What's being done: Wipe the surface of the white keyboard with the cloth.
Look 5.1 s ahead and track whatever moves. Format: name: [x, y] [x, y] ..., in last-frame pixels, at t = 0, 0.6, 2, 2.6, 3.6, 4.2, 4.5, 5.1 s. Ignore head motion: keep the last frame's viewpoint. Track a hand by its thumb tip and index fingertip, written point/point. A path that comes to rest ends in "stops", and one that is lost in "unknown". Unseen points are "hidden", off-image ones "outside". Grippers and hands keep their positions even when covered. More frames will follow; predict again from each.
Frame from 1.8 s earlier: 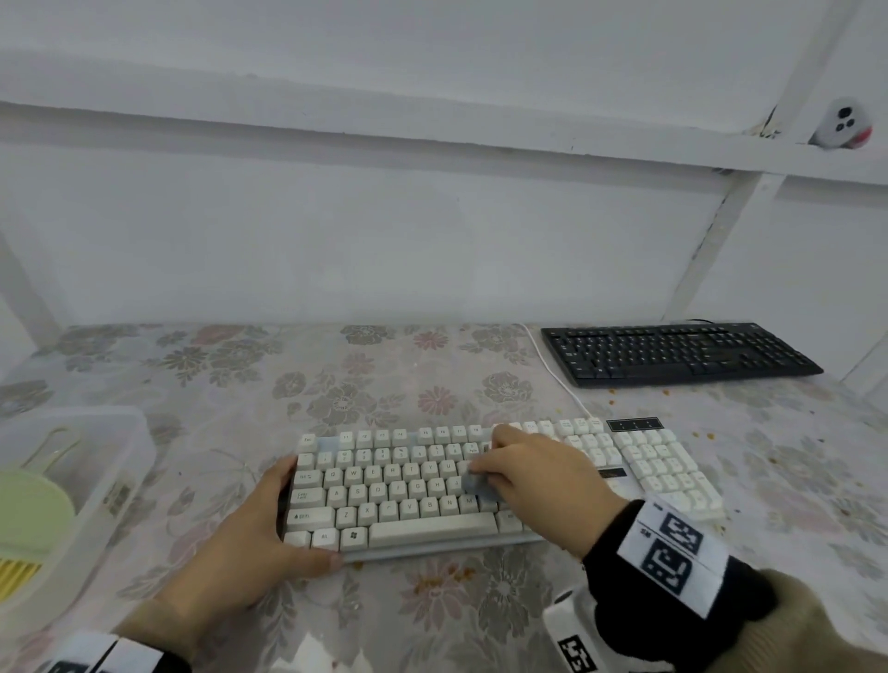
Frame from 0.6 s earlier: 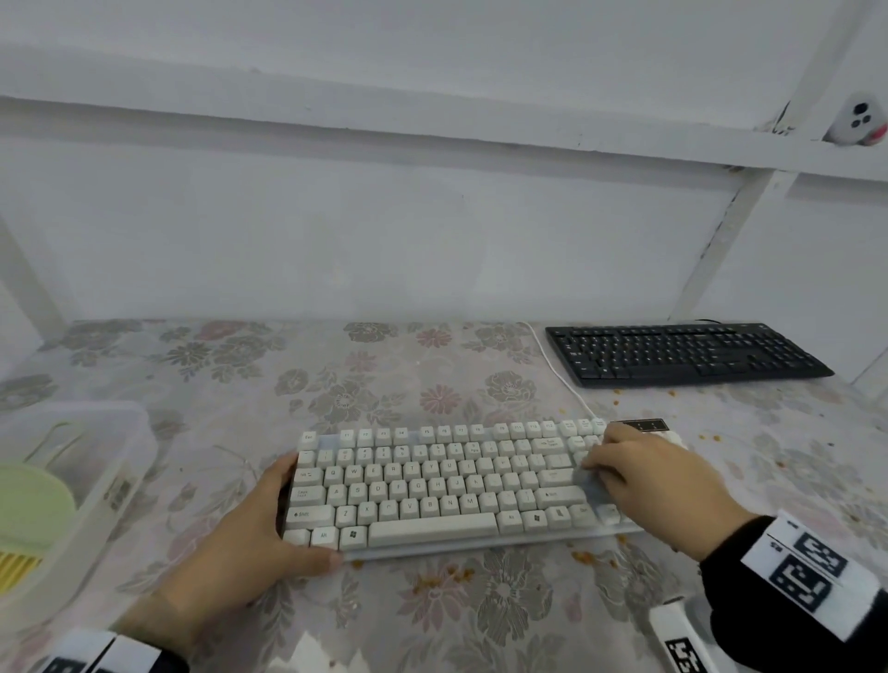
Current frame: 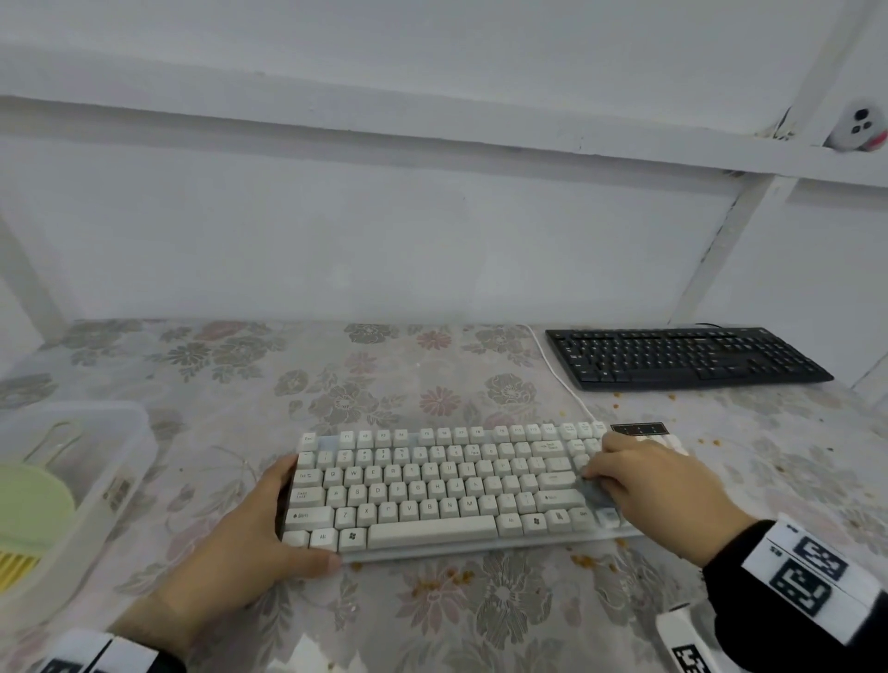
grey cloth: [594, 491] [672, 481] [684, 476] [326, 503] [298, 511] [390, 500] [295, 531] [521, 508]
right hand: [597, 466]/[580, 475] [684, 473]/[667, 477] [690, 469]/[677, 468] [332, 483]/[317, 484] [299, 498]/[287, 499] [373, 483]/[367, 484] [302, 514]/[298, 512] [514, 497]/[509, 501]

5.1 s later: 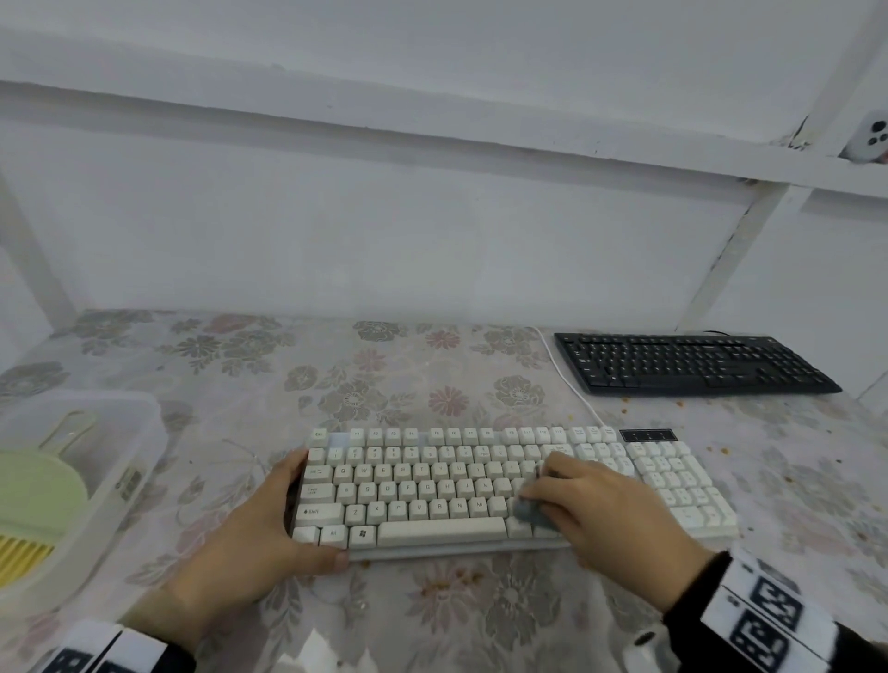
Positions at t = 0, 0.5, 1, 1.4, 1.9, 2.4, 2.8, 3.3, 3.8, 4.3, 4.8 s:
grey cloth: [531, 511] [442, 506] [537, 512] [589, 506] [532, 508] [587, 501] [626, 497] [647, 512] [661, 497] [718, 493] [711, 506]
right hand: [525, 500]/[519, 503] [433, 488]/[424, 490] [534, 487]/[521, 490] [575, 484]/[580, 494] [530, 496]/[516, 492] [684, 564]/[649, 551] [638, 493]/[616, 496] [728, 560]/[690, 545] [674, 524]/[657, 515] [716, 484]/[701, 488] [715, 503]/[699, 502]

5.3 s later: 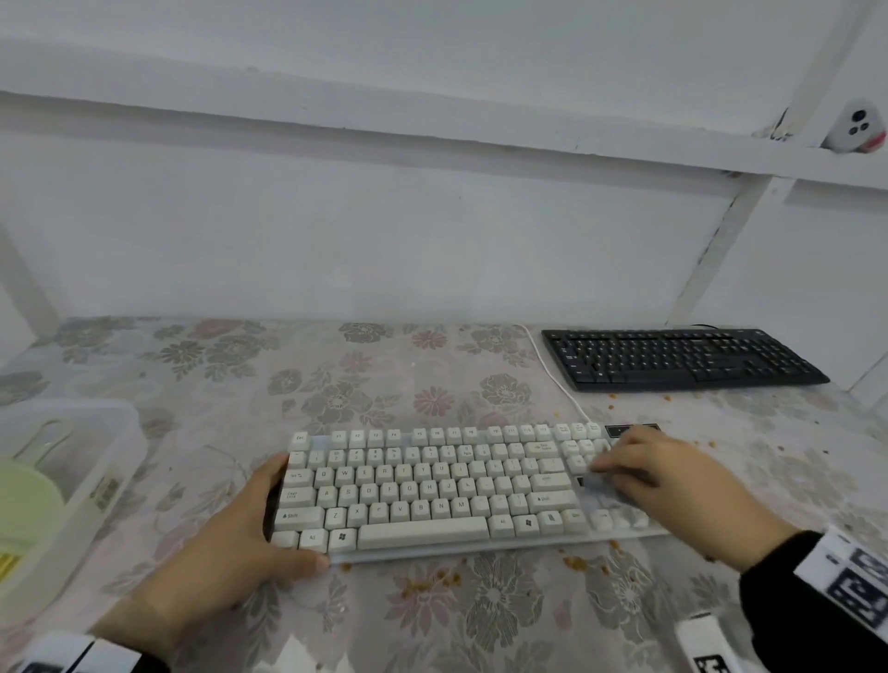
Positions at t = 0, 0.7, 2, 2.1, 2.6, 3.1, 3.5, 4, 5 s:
grey cloth: [598, 484] [290, 551] [347, 525] [290, 538] [370, 542] [494, 540] [286, 538] [439, 550] [508, 526]
left hand: [329, 587]/[318, 454] [322, 584]/[318, 480] [323, 583]/[333, 466] [332, 589]/[332, 469] [331, 573]/[329, 458] [328, 566]/[327, 456] [333, 597]/[331, 468] [331, 558]/[325, 456] [330, 564]/[325, 452]
right hand: [593, 479]/[578, 478] [291, 533]/[270, 546] [336, 514]/[324, 512] [292, 528]/[279, 525] [388, 538]/[353, 552] [490, 526]/[463, 536] [292, 530]/[277, 528] [444, 532]/[417, 543] [509, 540]/[488, 528]

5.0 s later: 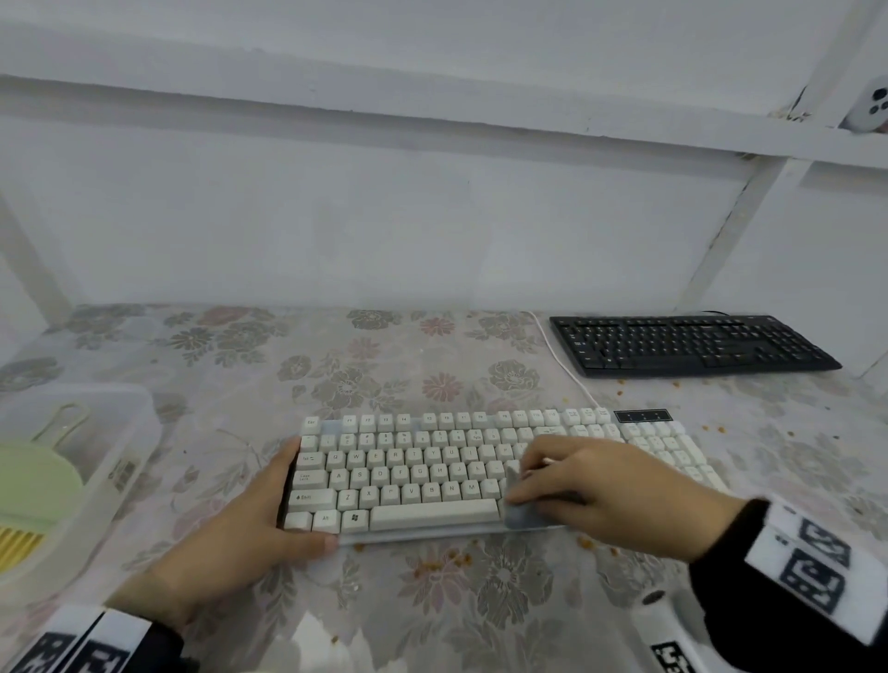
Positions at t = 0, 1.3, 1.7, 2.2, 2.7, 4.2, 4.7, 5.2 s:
grey cloth: [519, 506] [632, 526] [688, 501] [661, 509] [665, 501] [732, 490] [721, 506] [760, 539]
left hand: [344, 543]/[336, 435] [341, 541]/[337, 441] [343, 543]/[339, 439] [339, 546]/[341, 442] [344, 545]/[339, 438] [346, 551]/[338, 438] [353, 559]/[341, 436] [342, 545]/[333, 433]
right hand: [521, 520]/[499, 509] [635, 516]/[605, 512] [682, 491]/[654, 501] [672, 506]/[642, 507] [690, 521]/[656, 507] [743, 499]/[716, 497] [733, 517]/[696, 486] [712, 527]/[722, 499]

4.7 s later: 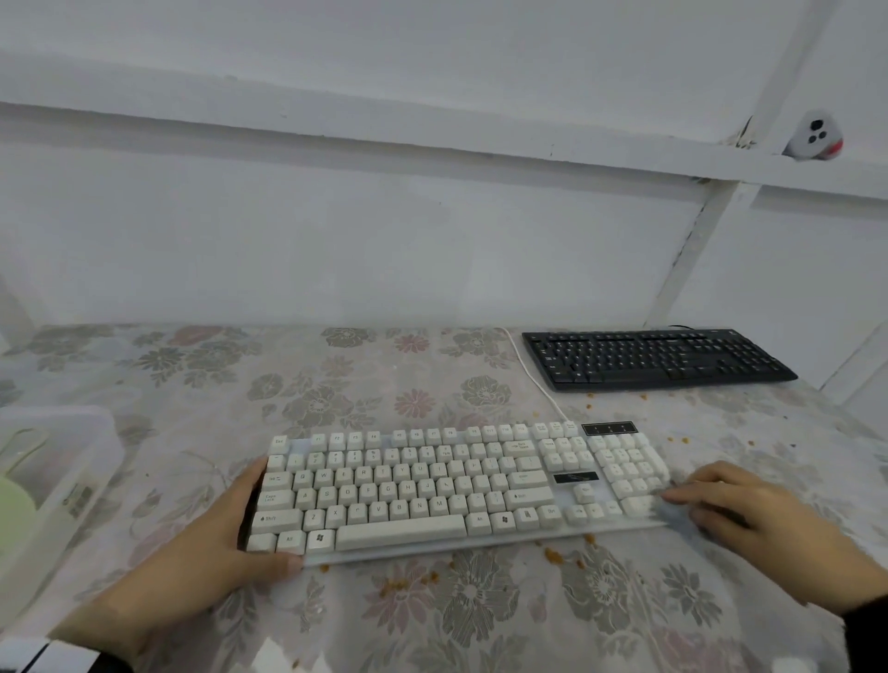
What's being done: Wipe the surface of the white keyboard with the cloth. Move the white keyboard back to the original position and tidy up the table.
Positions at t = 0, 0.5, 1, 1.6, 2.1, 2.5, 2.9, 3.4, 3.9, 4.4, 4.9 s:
white keyboard: [468, 490] [471, 489] [477, 487] [477, 487] [477, 487] [477, 487] [477, 487] [466, 490] [469, 486] [408, 441] [372, 391]
grey cloth: [680, 515] [712, 546] [331, 511] outside [5, 561] [24, 511] stops
clear plastic tub with brush and dustpan: [42, 505] [42, 505] [42, 505] [42, 505] [16, 526] outside stops
left hand: [313, 579]/[307, 455] [302, 566]/[298, 452] outside outside outside outside [69, 500]/[70, 370] [298, 560]/[271, 434] [330, 567]/[314, 466] [267, 508]/[253, 429] [259, 433]/[236, 386]
right hand: [692, 525]/[655, 496] [670, 536]/[676, 508] [327, 466]/[312, 448] outside/[13, 448] [28, 487]/[38, 488] [17, 496]/[72, 435] [366, 449]/[402, 389] [608, 510]/[633, 448] [630, 528]/[639, 477] [563, 470]/[563, 425] [506, 412]/[522, 385]

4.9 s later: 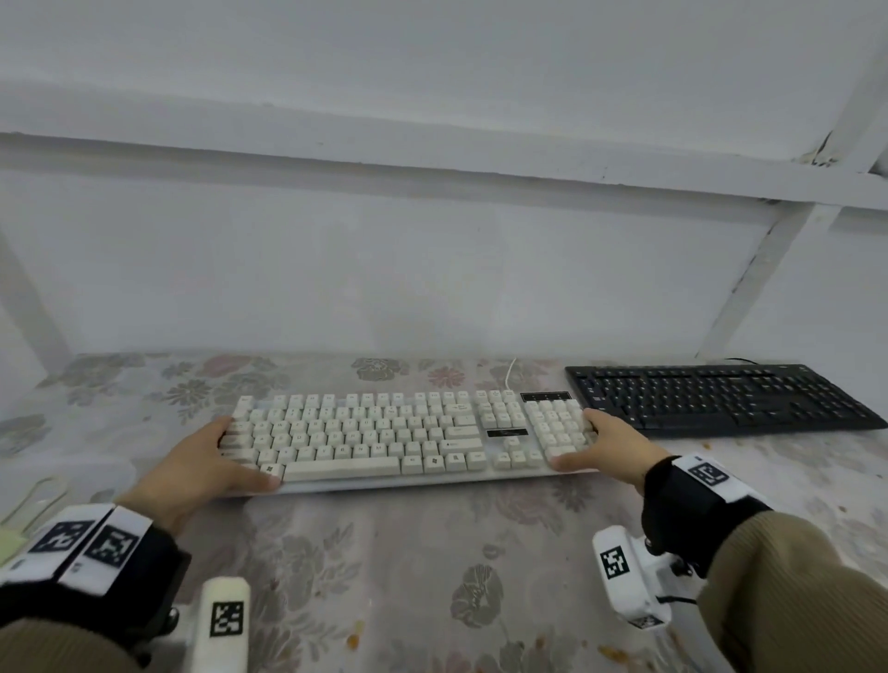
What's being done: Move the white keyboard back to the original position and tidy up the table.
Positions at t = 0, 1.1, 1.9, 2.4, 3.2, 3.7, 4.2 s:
white keyboard: [407, 437] [407, 401] [418, 401] stops
grey cloth: [36, 581] [36, 581] [36, 581] [36, 581] [123, 452] [174, 394] [176, 388]
clear plastic tub with brush and dustpan: [49, 497] [49, 497] [49, 497] [6, 587] [126, 453] [168, 403] [167, 399]
left hand: [286, 491]/[263, 428] [298, 442]/[264, 394] [199, 474]/[172, 360] outside outside/[45, 418] [84, 448]/[94, 386] [79, 442]/[84, 391]
right hand: [554, 465]/[572, 434] [535, 430]/[551, 407] [357, 477]/[408, 399] outside/[66, 517] [53, 504]/[153, 409] [118, 434]/[193, 371] [154, 441]/[208, 388]

